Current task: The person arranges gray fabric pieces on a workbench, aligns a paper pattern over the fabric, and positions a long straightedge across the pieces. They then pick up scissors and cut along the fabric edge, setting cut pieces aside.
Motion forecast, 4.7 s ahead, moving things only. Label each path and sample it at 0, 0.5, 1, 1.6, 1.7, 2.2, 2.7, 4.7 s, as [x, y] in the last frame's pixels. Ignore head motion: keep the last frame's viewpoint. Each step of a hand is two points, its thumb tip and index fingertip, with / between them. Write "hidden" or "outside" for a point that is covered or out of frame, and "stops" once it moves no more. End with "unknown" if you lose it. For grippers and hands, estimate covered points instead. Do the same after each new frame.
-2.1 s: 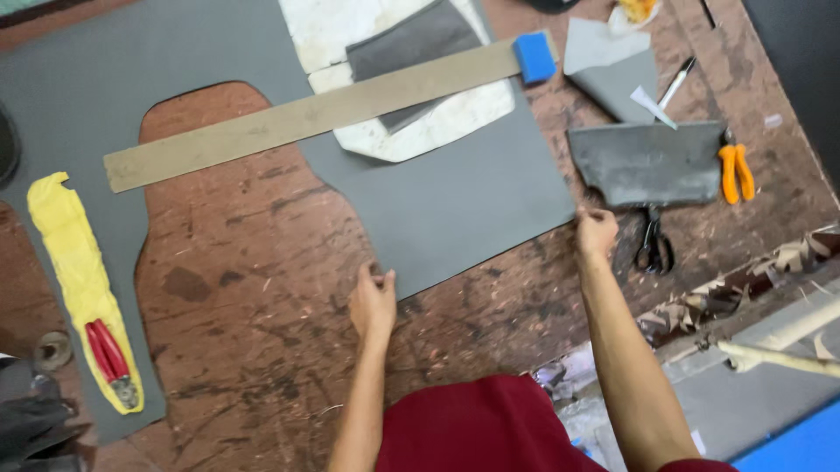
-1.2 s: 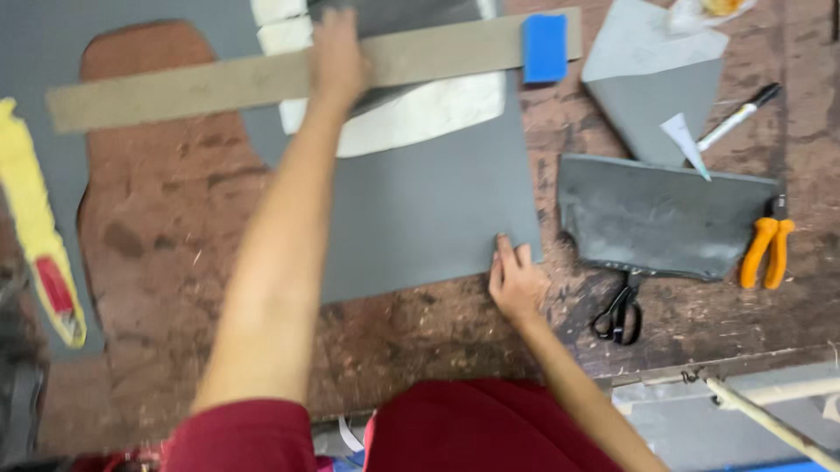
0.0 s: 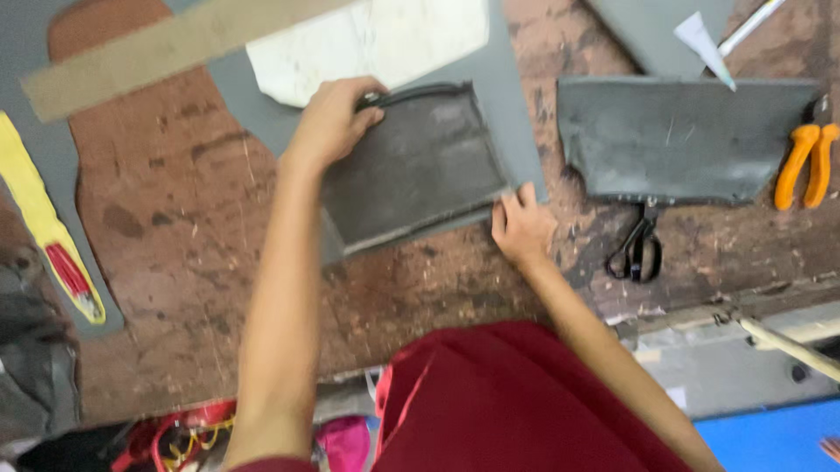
dark gray rectangular fabric piece: [412, 165] [412, 164] [409, 166] [500, 200] [515, 178] [423, 163] [425, 179] hidden
left hand: [380, 116]/[384, 89] [349, 214]/[331, 196] [348, 225]/[332, 210] [451, 146]/[470, 118] [426, 144]/[421, 117] [346, 171]/[332, 165] [341, 167]/[327, 167] unknown
right hand: [497, 207]/[499, 195] [511, 179]/[516, 176] [500, 198]/[510, 199] [647, 129]/[660, 113] [659, 132]/[670, 118] [512, 163]/[523, 140] [499, 179]/[514, 151] unknown

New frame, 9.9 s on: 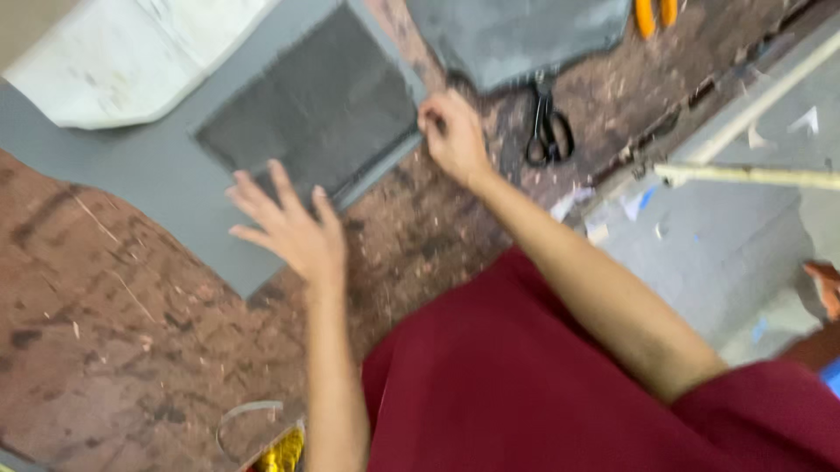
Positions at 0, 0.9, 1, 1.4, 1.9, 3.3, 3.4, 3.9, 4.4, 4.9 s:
orange-handled pliers: [655, 13] [655, 13] outside outside [330, 137] [337, 132] stops
dark gray trapezoid fabric piece: [525, 33] [525, 33] [525, 33] [525, 33] [525, 33] [525, 33] [525, 33] [525, 33] outside outside
left hand: [329, 179]/[281, 150] [375, 132]/[341, 99] [375, 129]/[343, 96] [379, 127]/[349, 94] [306, 169]/[271, 151] [303, 211]/[280, 202] [301, 212]/[280, 201] [298, 210]/[280, 200] [322, 190]/[300, 177] [321, 193]/[295, 180]
right hand: [425, 123]/[426, 115] outside [622, 11]/outside outside [355, 153]/[325, 112] [420, 113]/[422, 104] [423, 112]/[422, 105] [425, 106]/[424, 100] outside outside

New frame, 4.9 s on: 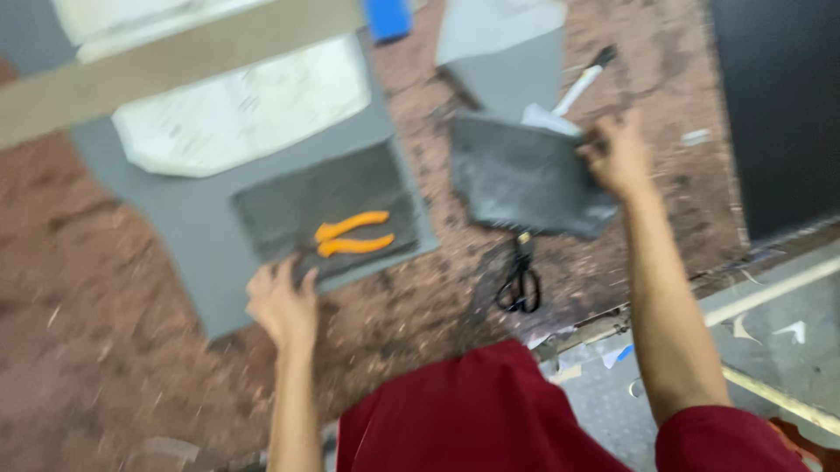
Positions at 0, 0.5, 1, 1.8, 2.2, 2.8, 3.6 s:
dark gray trapezoid fabric piece: [535, 174] [656, 111] [651, 155] stops
left hand: [314, 274]/[297, 257] [315, 274]/[300, 257] [489, 253]/[485, 225] [411, 330]/[400, 318] [297, 314]/[285, 307] [288, 279]/[263, 249] [289, 286]/[263, 256]
right hand: [582, 154]/[592, 136] [694, 143]/[709, 136] [630, 189]/[641, 171] [537, 185]/[528, 171] [447, 226]/[439, 206] [427, 229]/[428, 211] [432, 236]/[440, 219]

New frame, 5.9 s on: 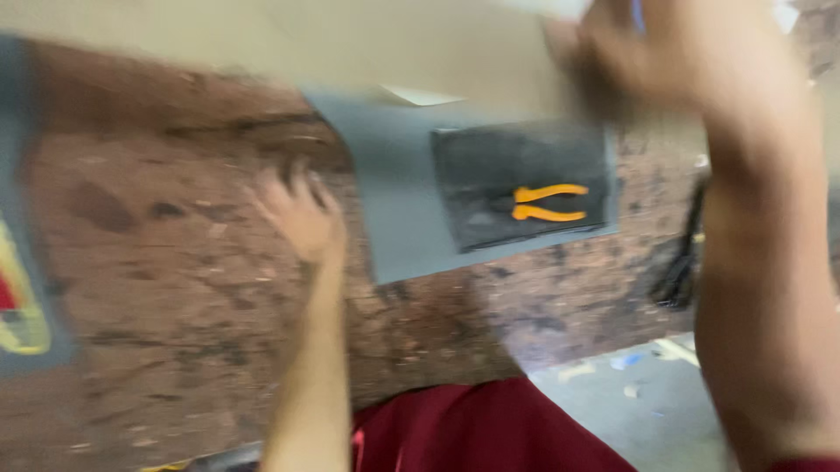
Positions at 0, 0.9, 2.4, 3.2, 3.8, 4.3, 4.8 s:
long beige straightedge: [381, 46] [428, 319] [423, 307] [420, 306] [417, 298] [419, 303] [423, 310]
left hand: [316, 173]/[299, 156] [390, 170]/[385, 135] [403, 176]/[400, 141] [404, 244]/[397, 139] [389, 245]/[391, 148] [396, 243]/[391, 148] [395, 242]/[403, 150]
right hand: [579, 102]/[603, 82] [467, 424]/[467, 422] [469, 427]/[465, 419] [475, 352]/[466, 346] [455, 416]/[455, 411] [457, 415]/[456, 410] [473, 339]/[468, 329]

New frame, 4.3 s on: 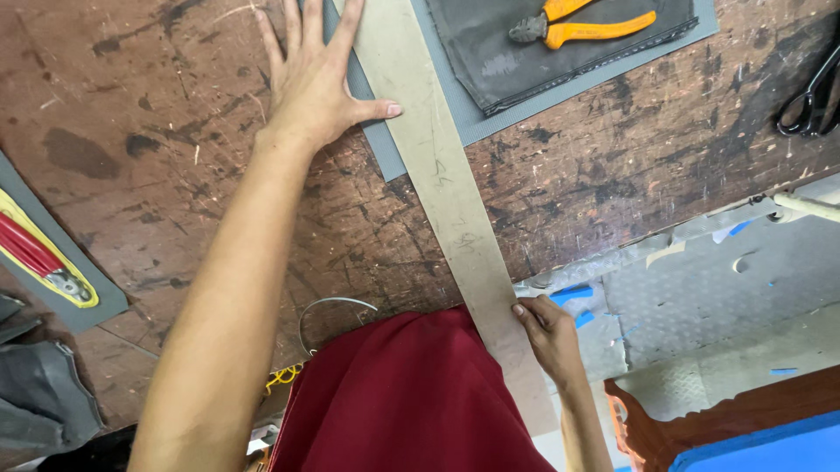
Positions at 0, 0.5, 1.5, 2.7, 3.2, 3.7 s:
long beige straightedge: [446, 190] [448, 195] [443, 171] [527, 271] outside outside
left hand: [399, 119]/outside [400, 121]/outside [402, 121]/outside [379, 236]/[441, 162] [322, 34]/outside outside
right hand: [517, 309]/[516, 304] [515, 217]/[509, 208] outside [618, 279]/[622, 272] outside unknown

